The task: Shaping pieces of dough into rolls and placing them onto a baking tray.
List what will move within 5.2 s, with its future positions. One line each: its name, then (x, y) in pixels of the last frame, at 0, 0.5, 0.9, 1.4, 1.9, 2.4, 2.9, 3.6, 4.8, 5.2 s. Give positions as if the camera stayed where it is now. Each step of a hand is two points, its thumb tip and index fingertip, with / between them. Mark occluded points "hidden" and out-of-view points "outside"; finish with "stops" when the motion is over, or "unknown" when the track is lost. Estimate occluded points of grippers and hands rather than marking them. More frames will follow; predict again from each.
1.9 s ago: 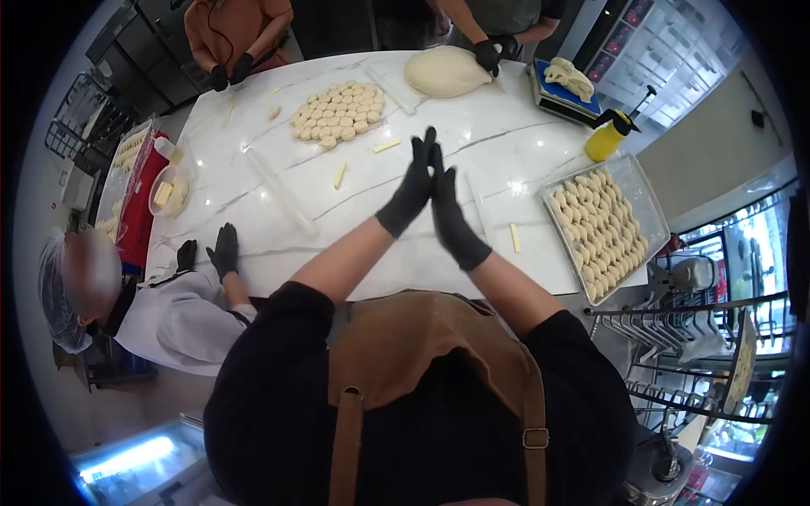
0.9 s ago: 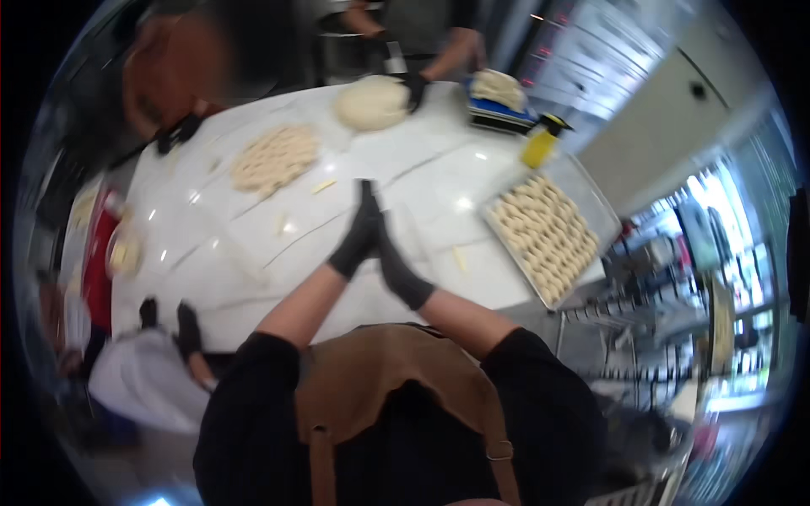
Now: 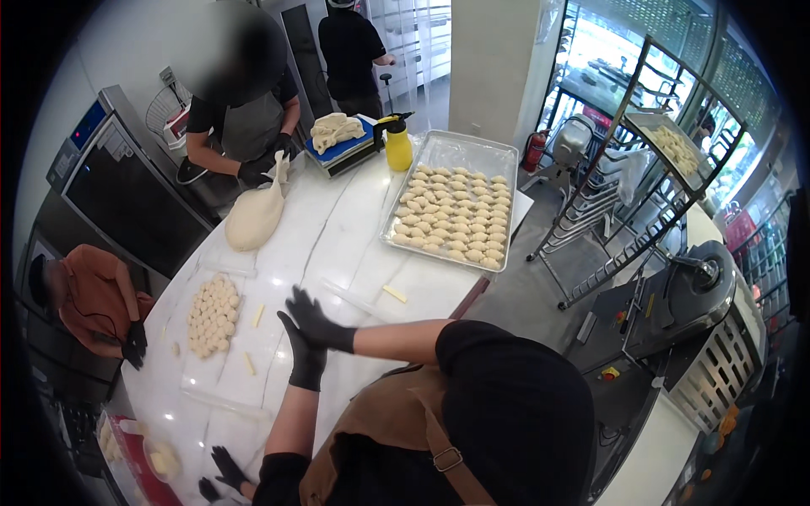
small dough piece: hidden hidden hidden hidden (438, 151) (437, 139) (492, 300) (446, 127) stops
clear rolling pin: (358, 301) (358, 301) (358, 301) (358, 301) (358, 301) (358, 301) (542, 296) (457, 152) (439, 154) (447, 140)
left hand: (285, 311)/(315, 292) (265, 318)/(289, 312) (428, 217)/(455, 244) (560, 226)/(570, 251) (437, 146)/(440, 148) (433, 112)/(425, 101) (493, 315)/(497, 279) (427, 164)/(437, 124) (402, 164)/(408, 145) (428, 172)/(425, 144)
right hand: (286, 305)/(291, 280) (279, 303)/(286, 284) (450, 223)/(433, 220) (573, 246)/(572, 240) (441, 170)/(435, 168) (437, 151)/(428, 173) (535, 335)/(548, 328) (485, 166)/(490, 151) (477, 166)/(473, 149) (490, 140)/(474, 113)

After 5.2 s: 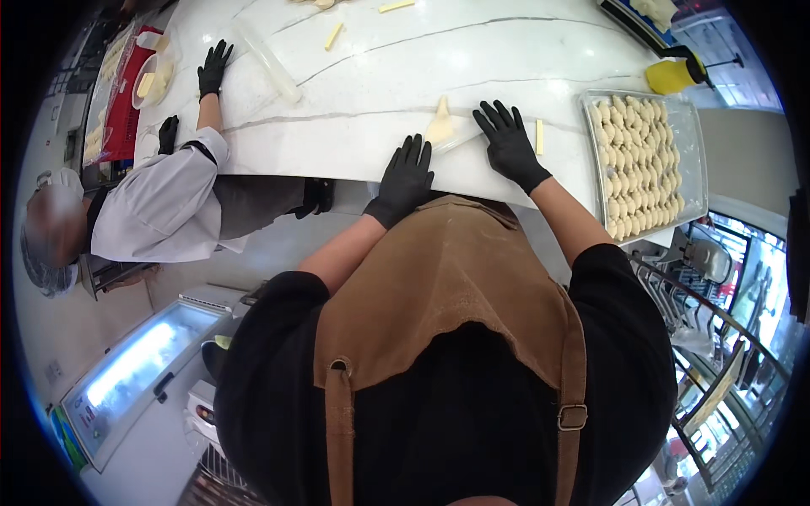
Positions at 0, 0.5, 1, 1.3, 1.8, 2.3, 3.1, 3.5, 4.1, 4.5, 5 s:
small dough piece: (439, 125) (439, 125) (439, 125) (439, 125) (439, 125) (439, 125) (457, 116) (460, 123) (453, 126) stops
clear rolling pin: (456, 139) (461, 141) (458, 136) (453, 149) (472, 151) (471, 159) (478, 129) (475, 129) (458, 86) (472, 73) (475, 64)
left hand: (431, 172)/(429, 144) (424, 168)/(430, 145) (447, 110)/(452, 92) (419, 148)/(430, 124) (423, 152)/(436, 130) (432, 140)/(431, 114) (460, 110)/(456, 104) (460, 134)/(462, 128) (466, 84)/(466, 84) (474, 80)/(474, 80) (475, 69)/(474, 72)
right hand: (494, 141)/(479, 114) (494, 150)/(486, 122) (468, 161)/(487, 154) (481, 165)/(485, 146) (499, 158)/(494, 131) (493, 176)/(493, 146) (433, 158)/(453, 129) (418, 164)/(446, 136) (430, 98)/(456, 77) (440, 84)/(462, 62) (439, 73)/(462, 51)

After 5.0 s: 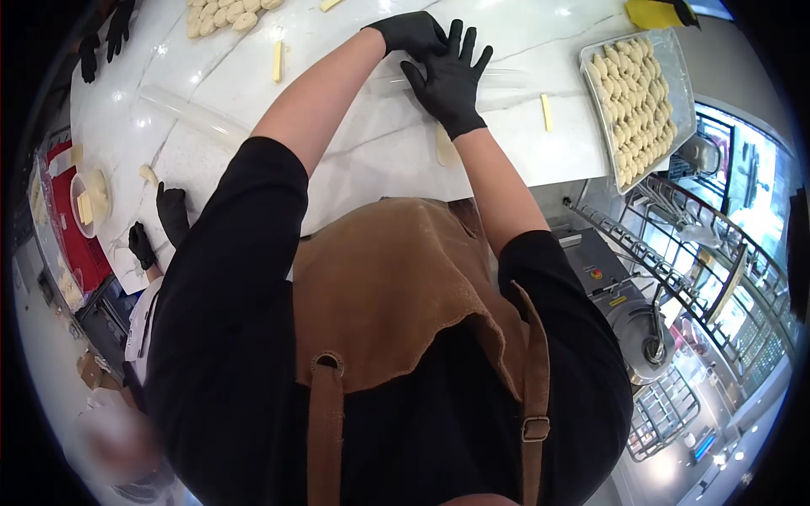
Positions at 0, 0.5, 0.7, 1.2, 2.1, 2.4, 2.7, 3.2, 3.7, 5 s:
small dough piece: (445, 147) (447, 149) (441, 84) (475, 109) stops
clear rolling pin: (456, 81) (450, 79) (450, 105) (453, 18) (480, 37) stops
butter strip: (547, 113) (547, 113) (547, 113) (541, 107) (531, 98) (524, 123) (533, 155) (545, 190) (525, 193) (562, 177)
left hand: (443, 57)/(441, 57) (442, 53)/(442, 52) (440, 51)/(442, 50) (413, 35)/(393, 6) (484, 131)/(476, 95) (496, 118)/(491, 102) (522, 132)/(528, 124) (521, 155)/(535, 146) (515, 169)/(527, 166) (550, 187)/(557, 159)
right hand: (405, 76)/(420, 41) (407, 77)/(418, 45) (414, 131)/(427, 95) outside (527, 108)/(533, 102) (522, 120)/(523, 112) (533, 140)/(517, 127) (535, 166)/(520, 154) (529, 161)/(510, 151) (559, 182)/(556, 174)

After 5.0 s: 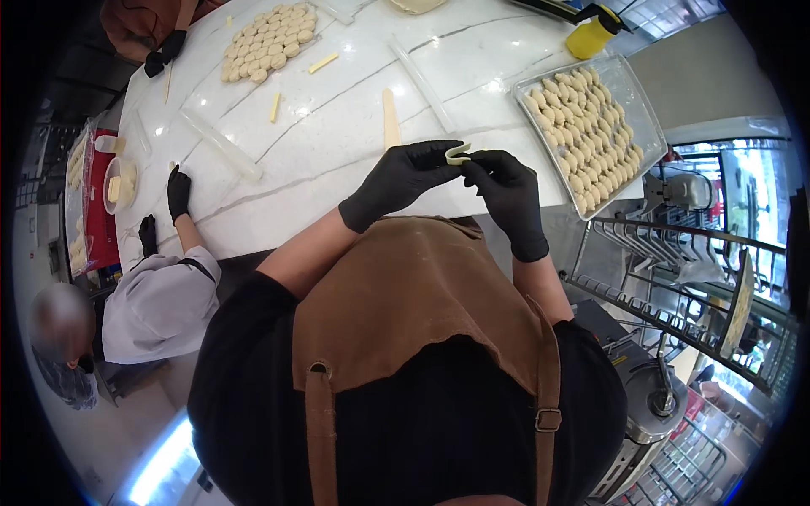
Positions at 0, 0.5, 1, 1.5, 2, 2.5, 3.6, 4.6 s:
small dough piece: (391, 124) (391, 124) (391, 124) (391, 124) (391, 124) (391, 124) (389, 154) (392, 148)
butter strip: (456, 154) (440, 148) (422, 155) (399, 181) (401, 180) (401, 180) hidden hidden
left hand: (455, 172)/(462, 150) (438, 164)/(443, 150) (411, 158)/(421, 160) (393, 183)/(386, 186) (391, 178)/(378, 167) (405, 190)/(402, 145) (395, 182)/(392, 179) (391, 175)/(390, 172)
right hand: (468, 170)/(466, 166) (452, 157)/(453, 152) (433, 156)/(429, 158) (407, 180)/(416, 182) (423, 173)/(434, 174) (420, 189)/(421, 153) (404, 180)/(404, 175) (405, 174)/(405, 171)

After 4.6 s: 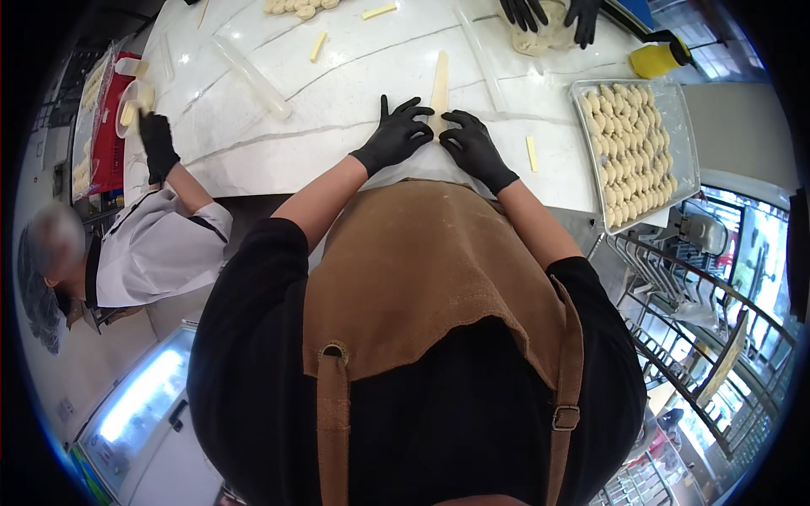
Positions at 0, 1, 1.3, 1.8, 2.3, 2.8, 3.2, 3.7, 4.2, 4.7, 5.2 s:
small dough piece: (438, 114) (440, 121) (438, 112) (440, 97) (439, 91) (439, 100) (454, 39) (426, 74) (432, 94) (442, 103) (454, 105)
left hand: (429, 141)/(427, 137) (421, 141)/(426, 134) (427, 158)/(422, 130) (451, 178)/(435, 131) (428, 75)/(400, 47) (383, 120)/(376, 107) (390, 95)/(386, 82) (413, 71)/(416, 82) (418, 97)/(410, 109) (423, 106)/(411, 116) (429, 106)/(418, 115)
right hand: (443, 143)/(443, 140) (450, 146)/(447, 136) (441, 160)/(447, 133) (428, 168)/(441, 131) (429, 116)/(437, 78) (440, 117)/(439, 104) (457, 32)/(459, 25) (440, 53)/(427, 53) (447, 87)/(430, 84) (460, 104)/(437, 98) (468, 105)/(445, 97)

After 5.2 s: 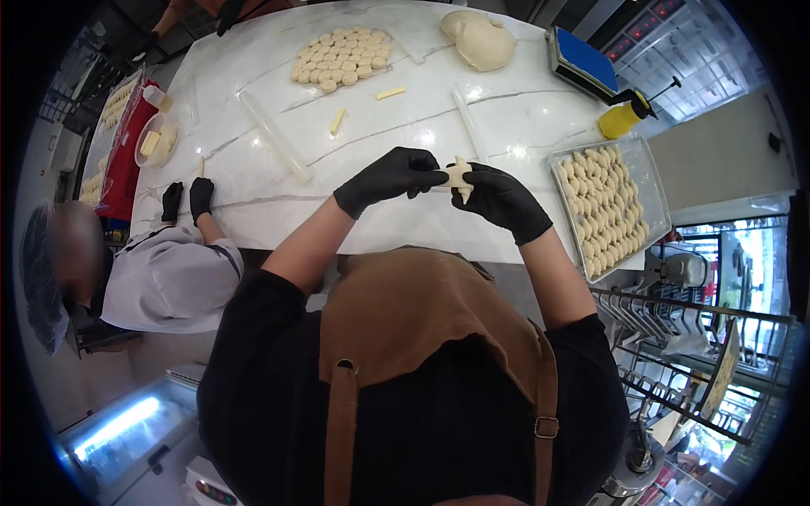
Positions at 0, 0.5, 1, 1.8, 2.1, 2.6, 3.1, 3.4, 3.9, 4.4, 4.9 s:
small dough piece: (458, 178) (465, 178) (469, 176) (473, 180) (467, 178) (456, 189) (455, 195) (441, 192) (644, 213) (646, 223) (646, 223)
left hand: (440, 179)/(430, 186) (448, 175)/(438, 185) (450, 176)/(441, 184) (450, 181)/(452, 186) (451, 182)/(452, 187) (422, 195)/(414, 195) (406, 210)/(406, 189) (395, 208)/(398, 189) (393, 216)/(387, 194) (388, 216)/(381, 194) (379, 158)/(366, 149)
right hand: (470, 177)/(451, 171) (469, 175)/(450, 165) (481, 177)/(460, 164) (489, 181)/(465, 164) (481, 178)/(461, 164) (448, 195)/(445, 188) (448, 207)/(465, 198) (444, 195)/(451, 194) (641, 217)/(644, 213) (643, 227)/(642, 223) (652, 231)/(654, 227)

